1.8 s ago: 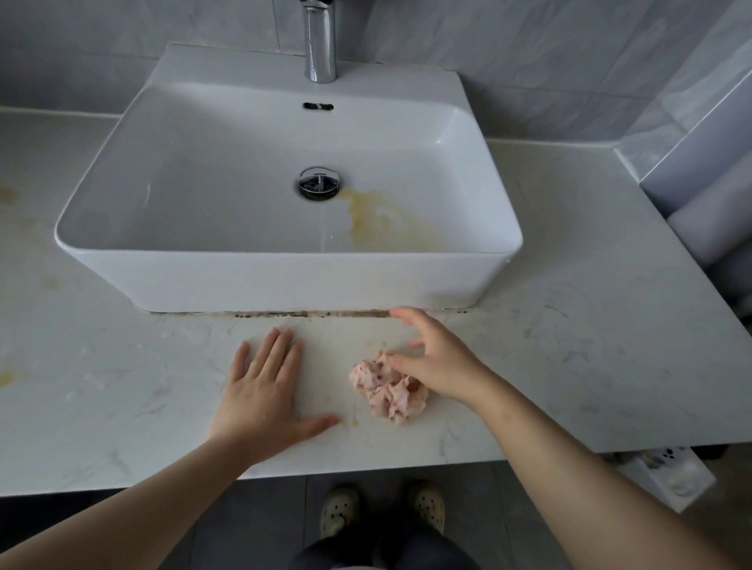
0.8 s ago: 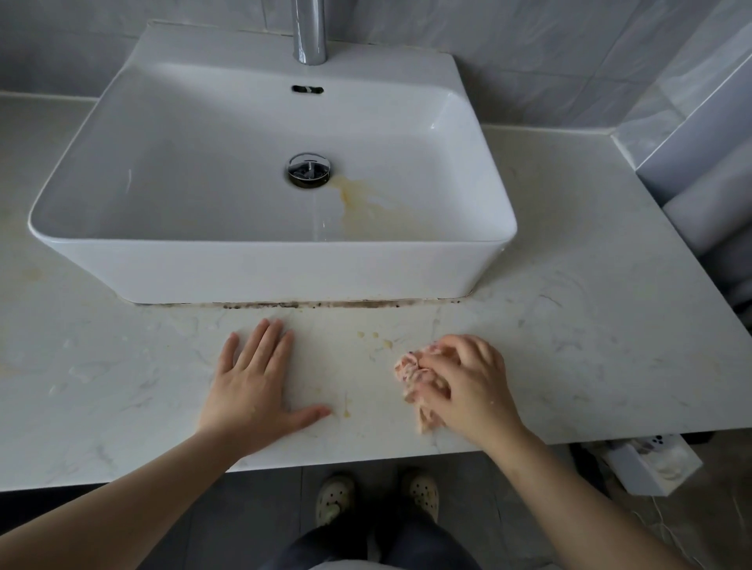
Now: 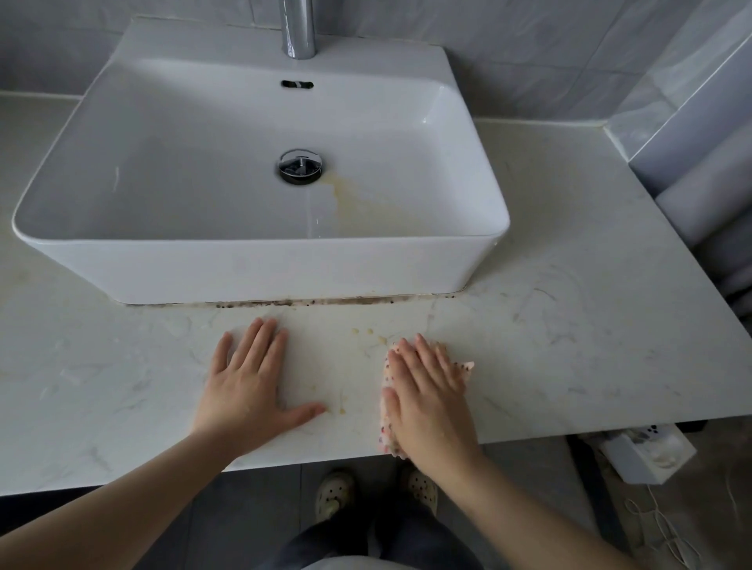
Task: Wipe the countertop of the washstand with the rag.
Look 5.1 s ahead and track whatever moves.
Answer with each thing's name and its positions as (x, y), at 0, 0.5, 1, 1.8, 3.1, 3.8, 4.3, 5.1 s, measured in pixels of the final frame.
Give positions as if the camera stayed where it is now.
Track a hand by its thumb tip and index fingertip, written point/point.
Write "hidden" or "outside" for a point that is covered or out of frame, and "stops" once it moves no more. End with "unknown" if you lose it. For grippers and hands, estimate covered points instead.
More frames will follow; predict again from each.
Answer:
pink dotted rag: (421, 394) (390, 371) (376, 358) (426, 350) (406, 351) (290, 363) (286, 351) (286, 358)
left hand: (324, 394)/(270, 346) (323, 392)/(270, 346) (326, 389)/(269, 346) (286, 403)/(250, 335) (187, 432)/(174, 317) (189, 437)/(177, 319) (197, 444)/(169, 317) (16, 439)/(52, 306)
right hand: (391, 389)/(393, 359) (355, 381)/(354, 337) (354, 354)/(359, 312) (378, 337)/(409, 308) (375, 332)/(401, 311) (251, 365)/(267, 326) (241, 353)/(278, 320) (241, 347)/(282, 315)

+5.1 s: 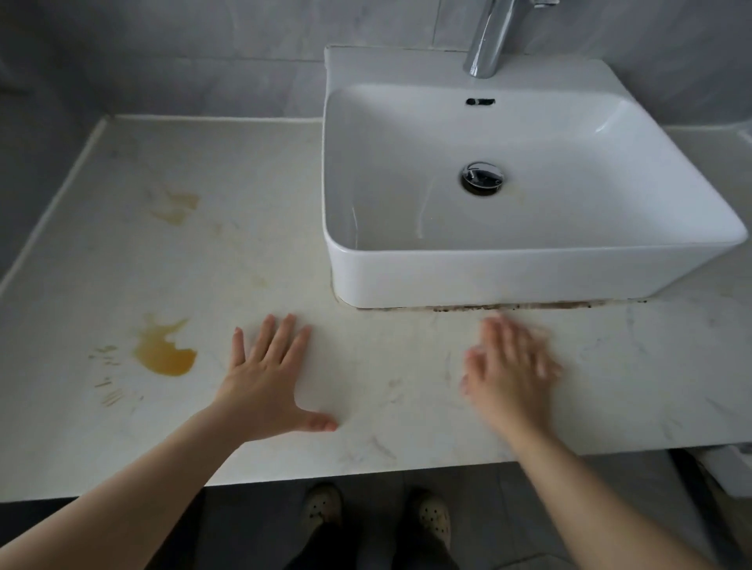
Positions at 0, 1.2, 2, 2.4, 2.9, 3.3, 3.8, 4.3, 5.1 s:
pink dotted rag: (511, 360) (397, 353) (502, 367) (424, 365) (415, 379) (366, 391) (401, 362) (361, 358) (276, 351)
left hand: (343, 428)/(307, 311) (309, 426)/(284, 311) (308, 426)/(284, 308) (306, 434)/(287, 306) (310, 436)/(289, 310) (296, 421)/(286, 318) (250, 422)/(254, 317) (244, 417)/(245, 328) (94, 429)/(38, 340)
right hand: (471, 349)/(489, 320) (361, 335)/(397, 312) (466, 348)/(493, 320) (386, 370)/(399, 333) (387, 381)/(401, 336) (334, 386)/(357, 350) (361, 349)/(396, 320) (298, 363)/(334, 330) (206, 377)/(260, 334)

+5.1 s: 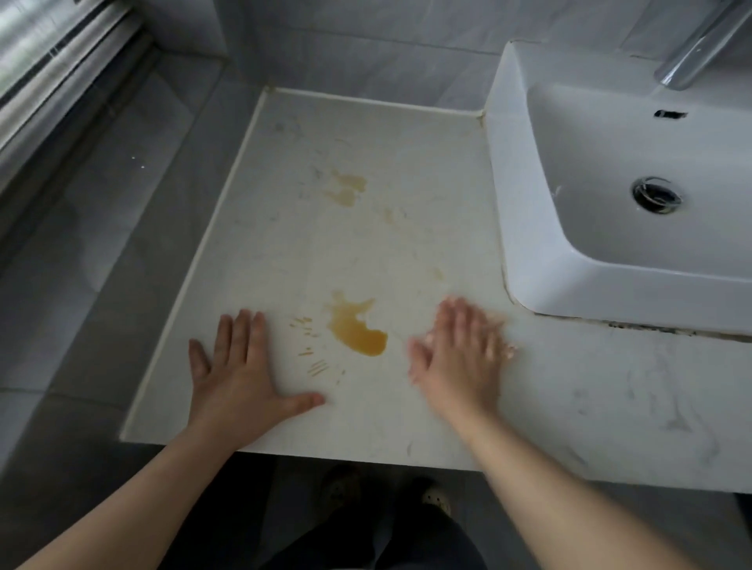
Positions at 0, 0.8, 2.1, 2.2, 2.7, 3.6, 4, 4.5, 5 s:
pink dotted rag: (463, 344) (473, 289) (345, 298) (338, 318) (358, 352) (347, 395) (353, 374) (216, 402) (368, 357)
left hand: (326, 397)/(251, 303) (311, 388)/(248, 303) (312, 389)/(249, 305) (313, 389)/(247, 305) (302, 403)/(247, 305) (266, 393)/(243, 360) (223, 419)/(191, 394) (134, 452)/(141, 416) (285, 341)/(269, 295)
right hand: (402, 360)/(434, 324) (415, 275)/(455, 251) (289, 307)/(329, 266) (298, 351)/(321, 303) (322, 375)/(319, 337) (324, 403)/(328, 365) (301, 393)/(310, 353) (176, 447)/(153, 406) (344, 363)/(340, 329)

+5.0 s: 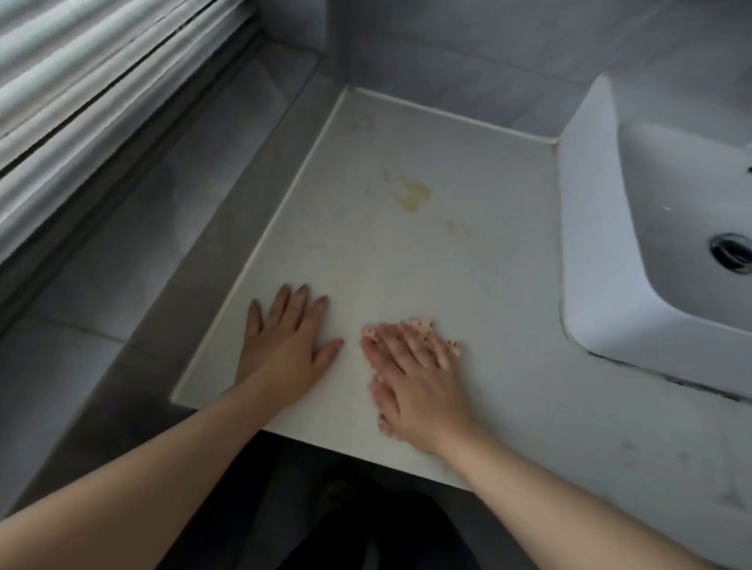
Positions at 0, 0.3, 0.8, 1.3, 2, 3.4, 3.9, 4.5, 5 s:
pink dotted rag: (411, 365) (485, 314) (497, 287) (462, 254) (504, 244) (414, 241) (369, 236) (399, 181) (352, 246)
left hand: (339, 335)/(324, 286) (354, 315)/(339, 267) (355, 257)/(324, 217) (350, 258)/(318, 226) (349, 251)/(315, 231) (348, 257)/(317, 230) (303, 243)/(295, 232) (314, 248)/(300, 231) (304, 243)/(297, 234)
right hand: (388, 367)/(385, 332) (450, 305)/(461, 279) (459, 296)/(468, 272) (433, 259)/(436, 237) (483, 228)/(492, 212) (382, 240)/(390, 213) (343, 240)/(336, 220) (374, 180)/(370, 158) (336, 252)/(334, 231)

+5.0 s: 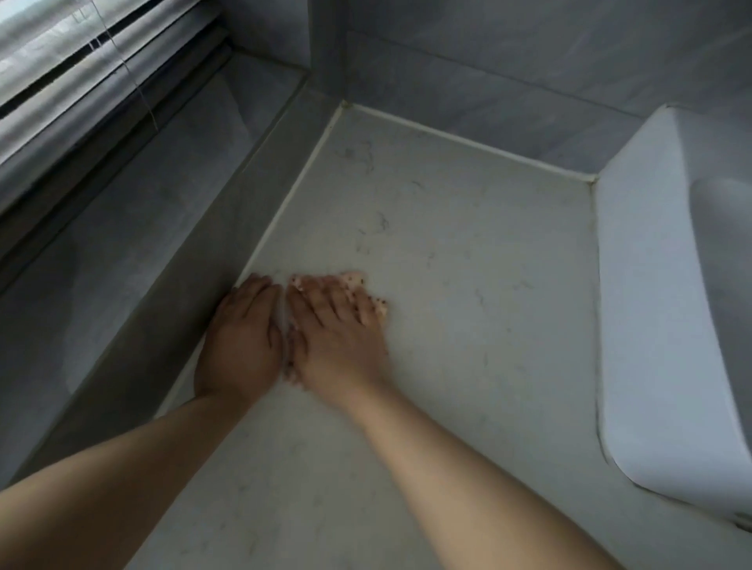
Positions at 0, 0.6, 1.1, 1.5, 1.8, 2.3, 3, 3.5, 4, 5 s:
pink dotted rag: (336, 317) (310, 399) (305, 444) (410, 481) (455, 504) (536, 389) (481, 246) (478, 208) (355, 133) (448, 158)
left hand: (274, 316)/(270, 296) (279, 320)/(277, 287) (262, 339)/(271, 307) (278, 351)/(272, 308) (296, 376)/(287, 318) (325, 354)/(307, 309) (338, 293)/(310, 236) (340, 287)/(298, 247) stops
right hand: (314, 330)/(316, 293) (269, 422)/(283, 368) (256, 461)/(282, 398) (365, 498)/(373, 437) (413, 500)/(421, 440) (494, 382)/(503, 343) (439, 228)/(467, 206) (454, 192)/(482, 175) (325, 134)/(339, 108) (428, 152)/(437, 130)

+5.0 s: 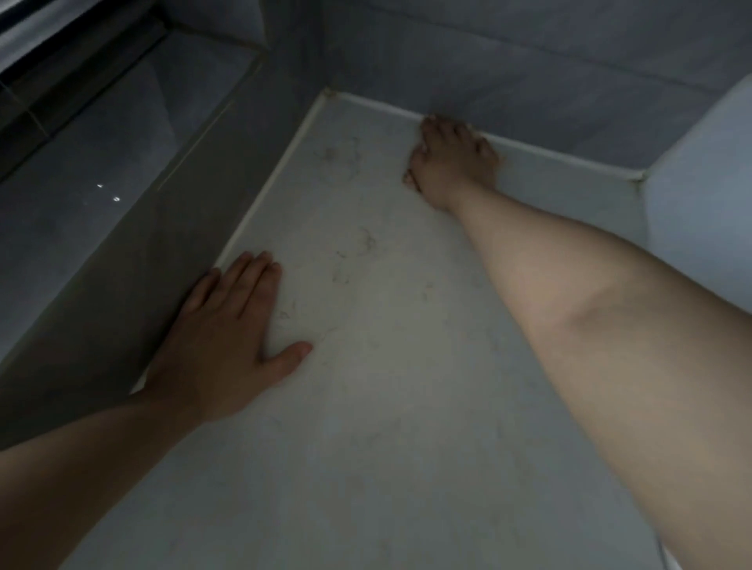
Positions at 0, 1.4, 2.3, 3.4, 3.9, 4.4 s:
pink dotted rag: (452, 156) (315, 231) (600, 395) (495, 484) (361, 567) outside
left hand: (309, 331)/(267, 273) (305, 340)/(269, 260) (294, 349)/(263, 282) outside/(229, 431) outside/(190, 501) outside/(241, 539)
right hand: (427, 150)/(438, 122) (273, 230)/(277, 191) (562, 382)/(579, 329) (412, 483)/(447, 420) outside/(340, 493) outside/(398, 555)

